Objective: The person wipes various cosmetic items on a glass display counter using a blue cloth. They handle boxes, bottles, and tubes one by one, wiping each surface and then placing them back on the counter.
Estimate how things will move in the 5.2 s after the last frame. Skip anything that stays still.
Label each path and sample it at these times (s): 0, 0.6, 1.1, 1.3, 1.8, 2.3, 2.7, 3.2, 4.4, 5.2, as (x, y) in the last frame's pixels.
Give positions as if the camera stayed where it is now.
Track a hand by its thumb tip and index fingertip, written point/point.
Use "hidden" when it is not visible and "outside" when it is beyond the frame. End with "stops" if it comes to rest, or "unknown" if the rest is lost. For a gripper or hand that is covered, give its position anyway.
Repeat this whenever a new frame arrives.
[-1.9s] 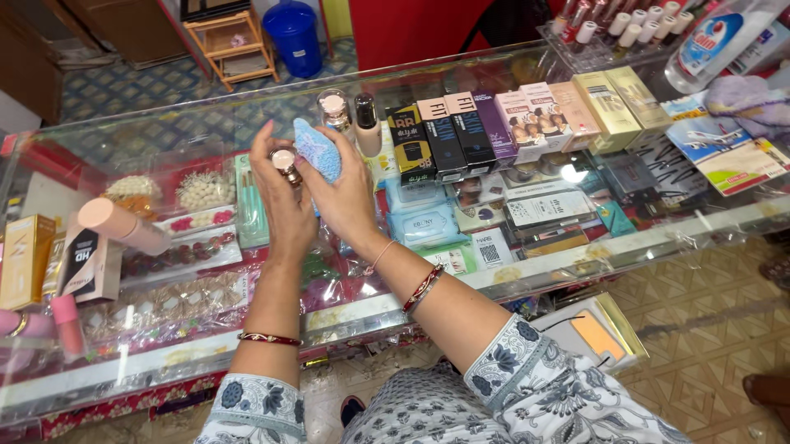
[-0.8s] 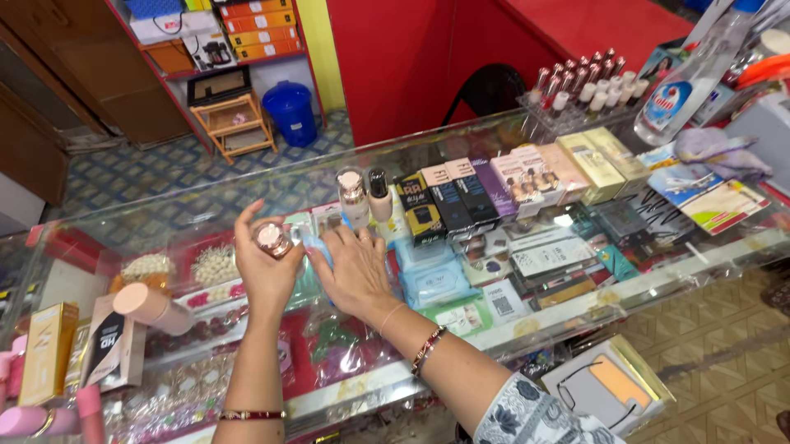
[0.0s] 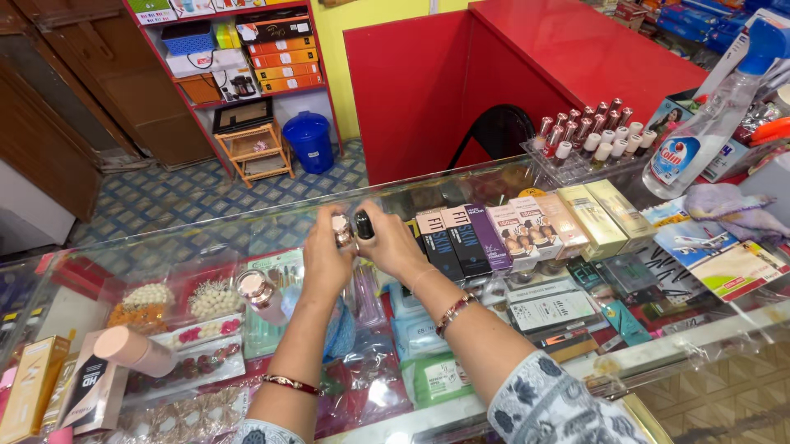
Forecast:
blue cloth: (338, 328) (338, 328) (338, 328) (338, 328) (338, 328) (338, 328) (309, 344) (310, 312) (315, 299) (320, 301)
pink bottle with rose-gold cap: (262, 296) (262, 296) (262, 296) (262, 296) (262, 296) (262, 296) (264, 305) (267, 316) (290, 300) (292, 297)
pink bottle with rose-gold cap: (341, 229) (399, 175) (460, 171) (460, 174) (454, 177) (462, 190) stops
beige bottle with black cap: (364, 227) (434, 169) (485, 169) (484, 174) (485, 183) (486, 191) stops
left hand: (352, 250)/(339, 211) (407, 193)/(399, 160) (467, 184)/(463, 156) (472, 192)/(461, 160) (453, 188)/(446, 133) (349, 226)/(339, 188) (293, 296)/(256, 248) (263, 286)/(242, 278) (285, 288)/(276, 288) (295, 284)/(261, 286)
right hand: (351, 246)/(361, 218) (430, 179)/(434, 167) (478, 182)/(487, 164) (479, 183)/(487, 166) (467, 186)/(472, 131) (355, 222)/(350, 180) (314, 317)/(327, 273) (321, 318)/(313, 284) (335, 282)/(329, 270) (328, 301)/(326, 282)

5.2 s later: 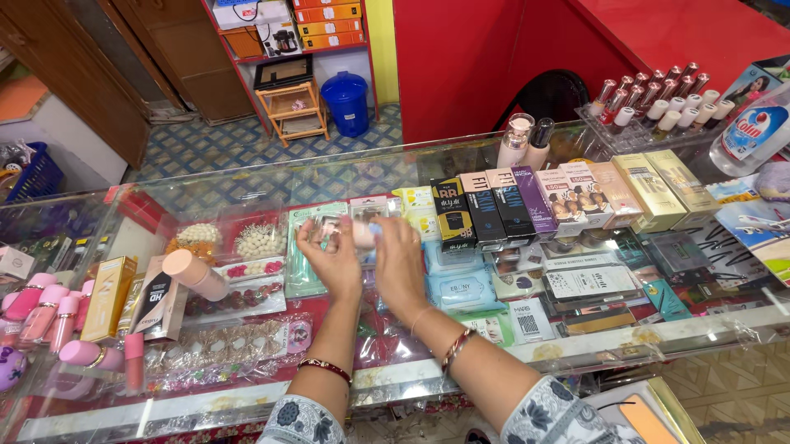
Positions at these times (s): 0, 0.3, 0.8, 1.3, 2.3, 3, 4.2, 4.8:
blue cloth: (375, 232) (373, 237) (369, 244) (359, 239) (372, 241) (388, 209) (370, 233) (375, 240)
pink bottle with rose-gold cap: (342, 232) (326, 229) (337, 234) (330, 229) (338, 228) (345, 229) hidden (364, 213)
left hand: (344, 221)/(312, 221) (345, 218)/(326, 218) (361, 224)/(336, 224) (347, 221)/(332, 221) (361, 219)/(352, 217) (374, 223)/(345, 211) (351, 221)/(362, 211) (379, 231)/(359, 211)
right hand: (376, 238)/(375, 220) (362, 255)/(354, 215) (368, 248)/(364, 222) (367, 250)/(371, 227) (368, 257)/(368, 236) (381, 212)/(404, 189) (355, 208)/(342, 199) (378, 230)/(375, 212)

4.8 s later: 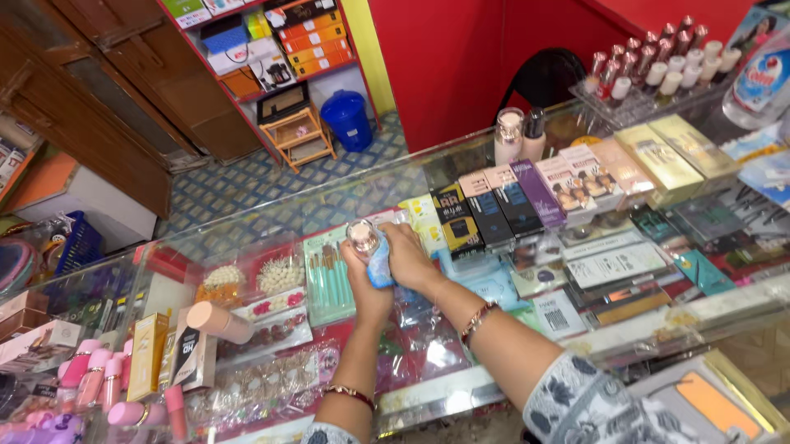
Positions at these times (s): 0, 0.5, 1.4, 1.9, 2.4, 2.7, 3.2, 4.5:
blue cloth: (380, 263) (400, 311) (492, 239) (489, 232) (490, 231) (489, 231) (443, 228) (246, 346)
pink bottle with rose-gold cap: (363, 239) (350, 236) (479, 132) (486, 143) (485, 145) (484, 144) (478, 150) (478, 150)
left hand: (384, 252)/(361, 236) (359, 243)/(339, 225) (487, 149)/(471, 130) (495, 161)/(477, 136) (495, 164)/(475, 142) (494, 167)/(475, 142) (433, 178)/(401, 144) (233, 316)/(201, 296)
right hand: (384, 250)/(379, 233) (409, 281)/(394, 254) (512, 205)/(506, 174) (511, 203)/(508, 173) (511, 204)/(509, 171) (511, 201)/(506, 174) (454, 207)/(445, 184) (242, 317)/(217, 297)

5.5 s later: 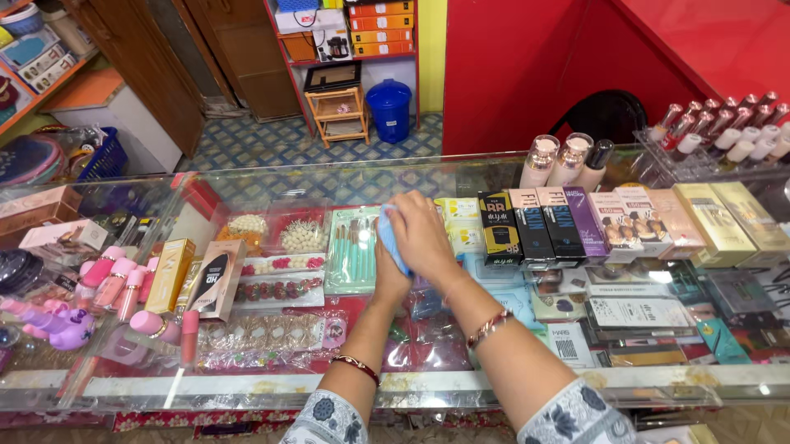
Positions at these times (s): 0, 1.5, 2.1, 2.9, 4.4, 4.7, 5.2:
blue cloth: (391, 238) (392, 226) (403, 233) (401, 236) (397, 232) (410, 237) (420, 253)
peach cylindrical bottle: hidden (395, 215) (399, 217) (378, 219) (378, 219) (387, 220) (393, 225)
left hand: (420, 239)/(398, 210) (419, 240)/(378, 205) (419, 246)/(375, 205) (385, 221)/(387, 213) (384, 220)/(389, 220) (389, 222)/(393, 213) (387, 221)/(370, 201)
right hand: (390, 215)/(392, 209) (374, 225)/(397, 203) (381, 231)/(394, 215) (388, 247)/(398, 223) (400, 253)/(405, 217) (411, 254)/(416, 227) (416, 265)/(410, 243)

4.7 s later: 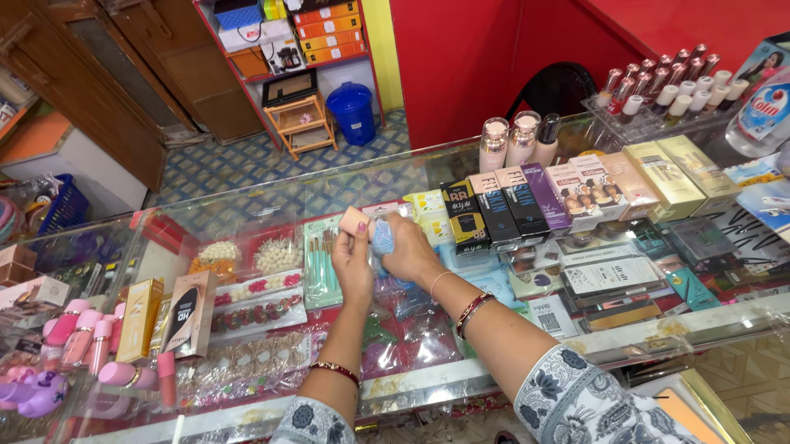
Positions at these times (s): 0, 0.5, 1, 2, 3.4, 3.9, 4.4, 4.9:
blue cloth: (383, 238) (395, 253) (400, 251) (427, 256) (436, 281) (392, 241) (216, 271) outside
peach cylindrical bottle: (357, 224) (363, 229) (371, 225) (450, 146) (480, 152) (466, 159) stops
left hand: (360, 226)/(363, 217) (357, 226)/(337, 209) (387, 229)/(357, 204) (459, 156)/(440, 135) (484, 174)/(464, 140) (398, 185)/(379, 159) (185, 249)/(167, 230) outside
right hand: (386, 255)/(388, 227) (393, 265)/(384, 244) (394, 260)/(384, 232) (431, 270)/(431, 248) (445, 256)/(434, 228) (405, 251)/(392, 221) (229, 271)/(202, 245) outside

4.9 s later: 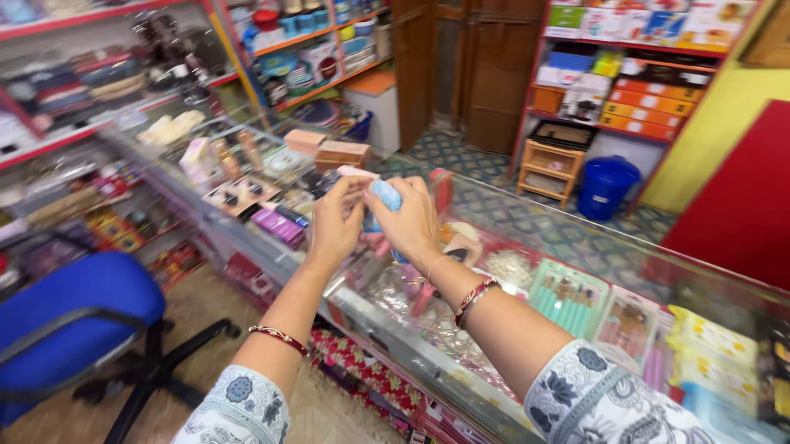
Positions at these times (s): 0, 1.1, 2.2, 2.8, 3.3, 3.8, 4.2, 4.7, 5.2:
blue cloth: (384, 197) (260, 128) (277, 115) (477, 154) (629, 270) (678, 316) (646, 257) (673, 268) (658, 310)
bronze bottle with metallic cap: (251, 150) (255, 131) hidden (483, 132) (624, 250) (656, 269) (641, 278) (624, 288) (609, 297)
left hand: (364, 200)/(368, 182) (256, 135)/(243, 108) (277, 102)/(280, 99) (486, 132)/(484, 118) (627, 250)/(639, 238) (641, 285)/(673, 255) (660, 288)/(668, 274) (680, 296)/(686, 291) (646, 313)/(634, 295)
right hand: (370, 197)/(383, 188) (254, 143)/(266, 123) (274, 122)/(278, 97) (471, 157)/(484, 134) (624, 279)/(635, 256) (668, 295)/(700, 296) (639, 259)/(658, 249) (671, 277)/(674, 268) (678, 288)/(665, 287)

